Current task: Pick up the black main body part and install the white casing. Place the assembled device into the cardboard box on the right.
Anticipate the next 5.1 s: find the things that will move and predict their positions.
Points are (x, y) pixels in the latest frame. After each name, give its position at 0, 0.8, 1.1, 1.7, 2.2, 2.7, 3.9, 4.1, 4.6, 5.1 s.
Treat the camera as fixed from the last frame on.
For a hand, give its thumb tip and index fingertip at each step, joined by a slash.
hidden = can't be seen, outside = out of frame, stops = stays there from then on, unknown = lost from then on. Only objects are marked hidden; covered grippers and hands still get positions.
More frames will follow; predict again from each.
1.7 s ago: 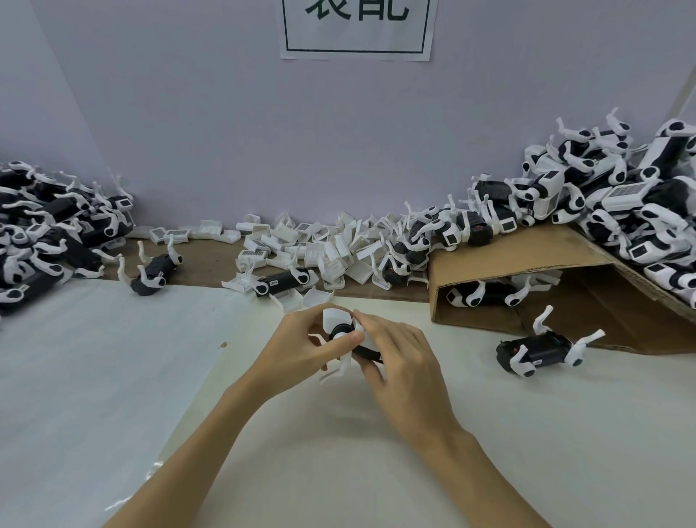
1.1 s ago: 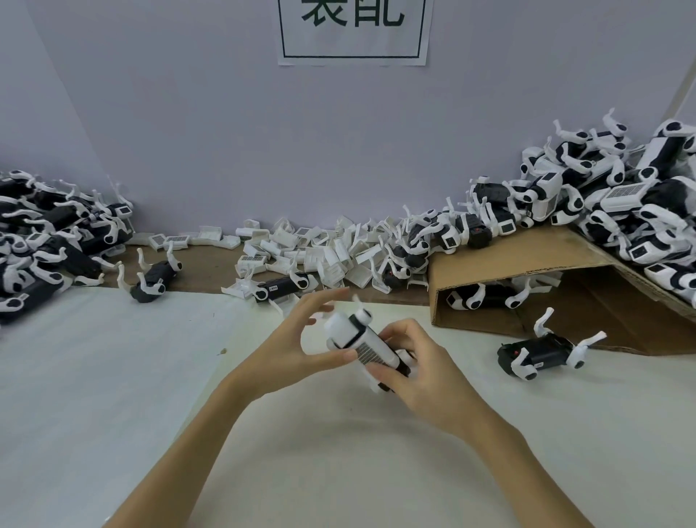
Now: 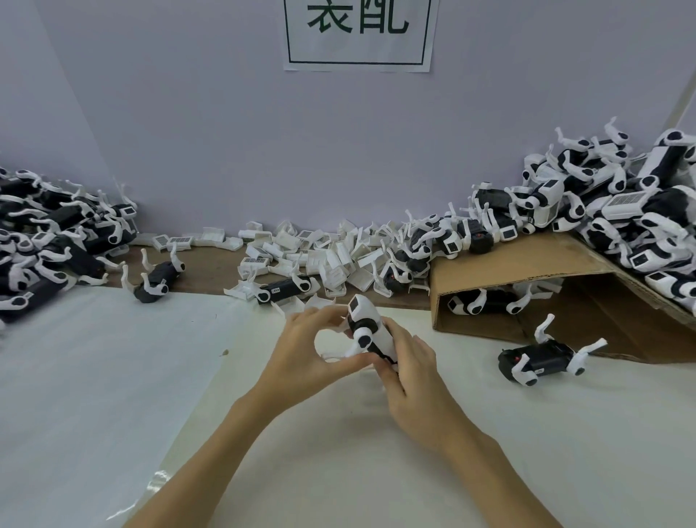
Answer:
black and white toy robot dog: (373, 333) (378, 335) (363, 325) (495, 201) outside hidden hidden hidden hidden hidden
black and white toy robot dog: (285, 290) (285, 290) (285, 290) (285, 290) (285, 290) (289, 288) (378, 331) (378, 347) (368, 328) (386, 318)
left hand: (377, 357)/(360, 315) (387, 351)/(380, 318) (348, 306)/(354, 309) (272, 277)/(303, 298) (279, 322)/(265, 289) (282, 306)/(278, 278) (355, 336)/(356, 305) (348, 370)/(366, 314) (341, 309)/(351, 309) (366, 331)/(369, 299)
right hand: (375, 352)/(377, 316) (379, 359)/(377, 322) (370, 353)/(369, 325) (523, 205)/(471, 220) (415, 305)/(388, 307) (402, 320)/(378, 321) (435, 301)/(395, 316) (419, 314)/(383, 342) (399, 330)/(389, 300) (378, 334)/(409, 297)

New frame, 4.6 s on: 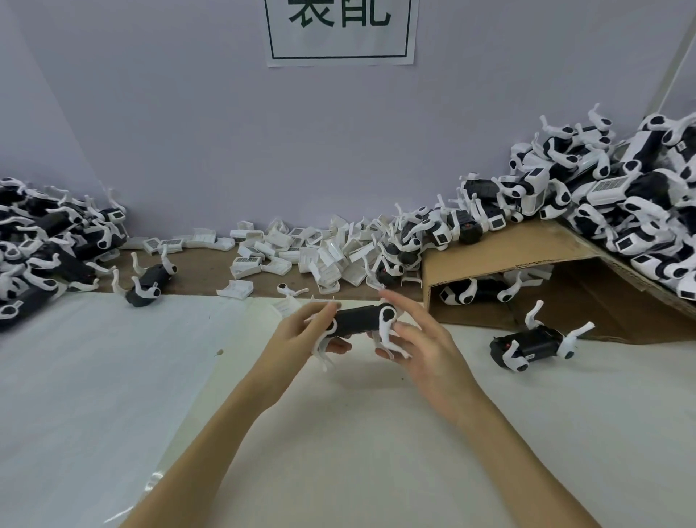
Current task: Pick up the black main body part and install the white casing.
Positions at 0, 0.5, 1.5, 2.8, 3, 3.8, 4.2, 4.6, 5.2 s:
black and white toy robot dog: (358, 321) (373, 310) (348, 323) (258, 335) (265, 336) (289, 342) (325, 351) (328, 357) (344, 343)
white plastic casing: (313, 304) (313, 304) (313, 304) (313, 304) (338, 309) (377, 341) (373, 324) (336, 345) (361, 331)
left hand: (332, 304)/(343, 303) (357, 325)/(360, 293) (289, 275)/(331, 296) (234, 293)/(263, 313) (241, 296)/(266, 317) (261, 294)/(285, 319) (297, 294)/(317, 324) (307, 293)/(327, 321) (364, 320)/(361, 309)
right hand: (390, 322)/(379, 293) (369, 327)/(398, 289) (360, 347)/(365, 313) (360, 332)/(322, 292) (355, 323)/(342, 318) (386, 341)/(378, 333) (387, 322)/(371, 299) (341, 357)/(336, 309) (360, 355)/(367, 309)

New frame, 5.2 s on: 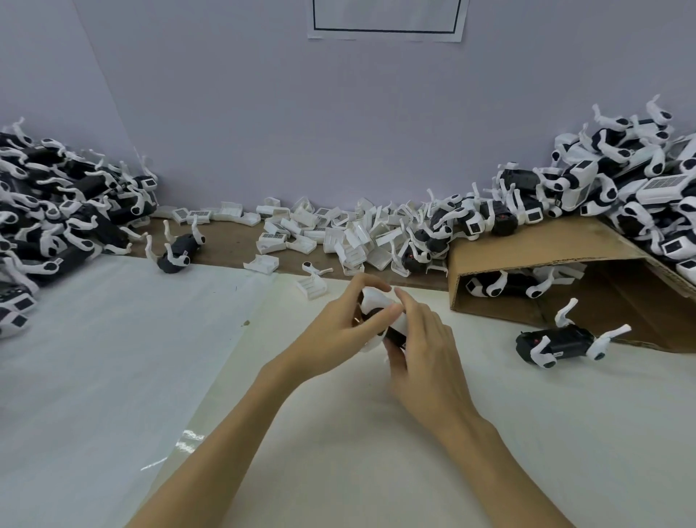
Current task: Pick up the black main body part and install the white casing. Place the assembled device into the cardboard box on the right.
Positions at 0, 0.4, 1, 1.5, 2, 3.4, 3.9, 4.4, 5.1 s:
black and white toy robot dog: (384, 321) (387, 317) (391, 314) (393, 329) (384, 325) (373, 326) (416, 327) (393, 313) outside
white plastic casing: (394, 312) (398, 310) (406, 316) (400, 328) (387, 331) (378, 318) (388, 314) (398, 309) hidden
left hand: (397, 302)/(392, 291) (403, 328)/(391, 301) (398, 322)/(385, 306) (369, 342)/(381, 287) (383, 332)/(375, 309) (380, 286)/(362, 309) (441, 351)/(414, 304) (382, 288)/(381, 295) (331, 267)/(354, 295)
right hand: (386, 337)/(397, 292) (385, 338)/(399, 292) (387, 331)/(407, 297) (398, 329)/(393, 312) (393, 336)/(395, 321) (374, 343)/(380, 306) (410, 346)/(405, 292) (387, 332)/(392, 300) (502, 189)/(472, 203)

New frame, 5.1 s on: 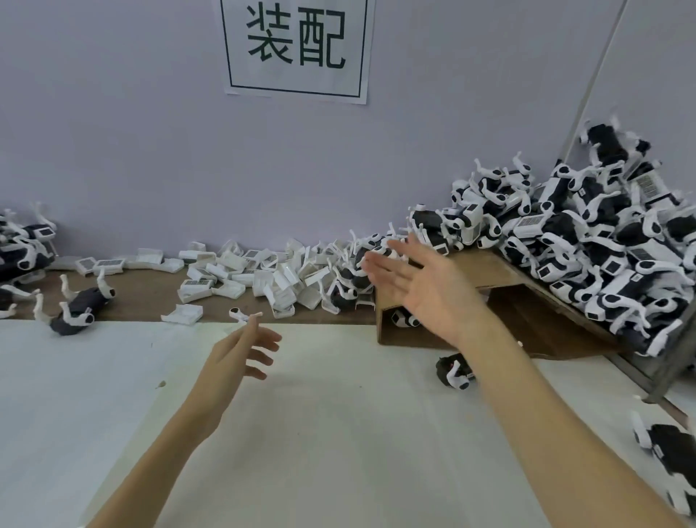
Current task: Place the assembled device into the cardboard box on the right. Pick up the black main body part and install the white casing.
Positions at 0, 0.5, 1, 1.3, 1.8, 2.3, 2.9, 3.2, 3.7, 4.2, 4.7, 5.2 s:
black and white toy robot dog: (79, 309) (79, 309) (138, 296) (263, 312) (309, 353) (298, 355) (306, 360) (306, 355) (282, 341) (305, 357) (290, 368) (276, 374)
left hand: (253, 315)/(279, 340) (183, 320)/(163, 310) (112, 315)/(119, 307) (248, 329)/(251, 323) (302, 359)/(269, 306) (288, 359)/(286, 323) (273, 333)/(290, 338) (280, 339)/(289, 329) (293, 351)/(300, 336) (304, 376)/(296, 334) (289, 370)/(288, 324) (223, 320)/(272, 316)
right hand: (402, 234)/(382, 245) (319, 346)/(292, 353) (318, 344)/(291, 354) (326, 337)/(312, 333) (348, 329)/(327, 330) (330, 346)/(323, 340) (334, 347)/(339, 321) (334, 344)/(337, 319) (326, 353)/(316, 329) (323, 370)/(324, 346) (305, 393)/(312, 349) (292, 398)/(299, 347)

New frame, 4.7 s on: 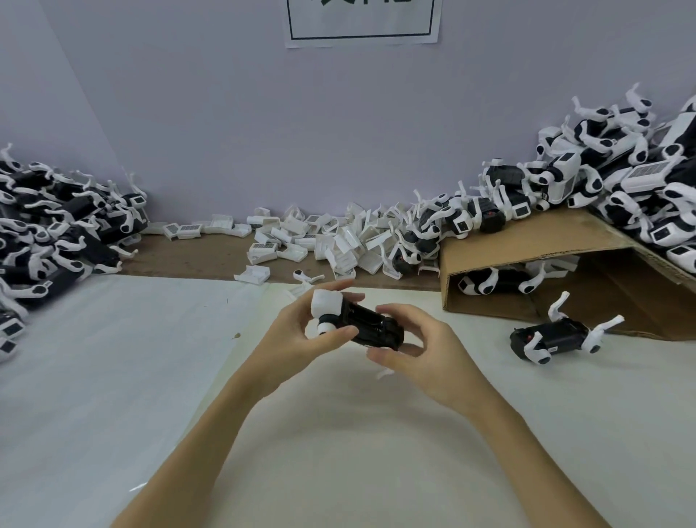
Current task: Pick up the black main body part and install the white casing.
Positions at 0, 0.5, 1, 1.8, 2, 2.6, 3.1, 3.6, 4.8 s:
black and white toy robot dog: (360, 322) (345, 328) (360, 325) (375, 324) (364, 311) (322, 325) (246, 301) (266, 305) (364, 338)
white plastic casing: (301, 292) (301, 292) (301, 292) hidden hidden hidden (303, 292) (352, 308) (419, 306)
left hand: (354, 329)/(352, 284) (290, 276)/(336, 276) (322, 290)/(354, 282) (348, 304)/(374, 285) (300, 273)/(338, 267) (270, 267)/(313, 294) (190, 305)/(234, 302) (219, 296)/(258, 300) (338, 290)/(347, 305)
right hand: (369, 353)/(376, 310) (356, 357)/(363, 308) (367, 350)/(366, 311) (375, 344)/(387, 299) (373, 338)/(397, 289) (327, 363)/(349, 305) (293, 315)/(287, 301) (347, 322)/(355, 297) (401, 299)/(402, 300)

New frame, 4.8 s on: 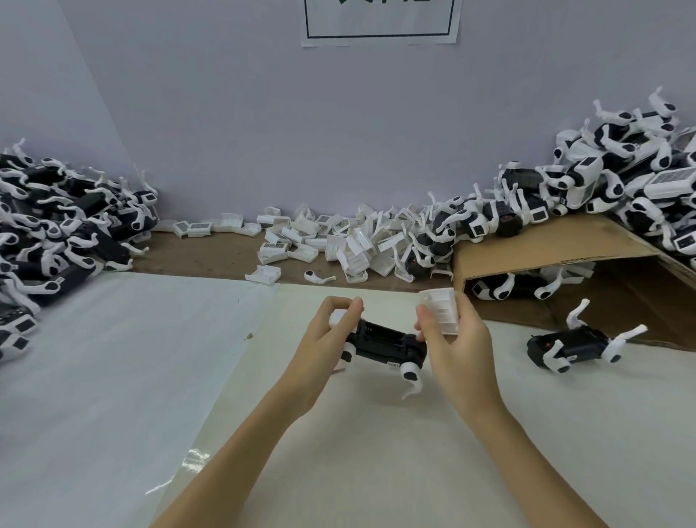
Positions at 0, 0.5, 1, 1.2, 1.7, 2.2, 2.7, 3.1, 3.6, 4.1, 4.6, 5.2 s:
black and white toy robot dog: (381, 343) (377, 341) (381, 340) (378, 339) (381, 340) (380, 339) (379, 336) (382, 341) (382, 344) (375, 340) (381, 330) (373, 322)
white plastic casing: (438, 311) (383, 332) (389, 334) (388, 333) (388, 333) (388, 334) (389, 332) (387, 345) (388, 345) (384, 341) (388, 321) (377, 312)
left hand: (355, 294)/(363, 308) (357, 295)/(368, 311) (387, 319)/(379, 318) (386, 319)/(376, 317) (373, 311)/(369, 317) (368, 304)/(371, 317) (375, 306)/(363, 311) (372, 342)/(376, 304) (377, 345)/(380, 312) (373, 329)/(370, 309) (374, 317)/(365, 303) (356, 301)/(352, 290)
right hand: (419, 304)/(420, 305) (376, 346)/(369, 305) (390, 355)/(386, 314) (391, 357)/(382, 319) (391, 359)/(386, 324) (394, 356)/(387, 324) (388, 356)/(388, 309) (392, 349)/(384, 328) (382, 354)/(384, 333) (375, 371)/(384, 314) (385, 343)/(392, 310) (379, 349)/(382, 306)

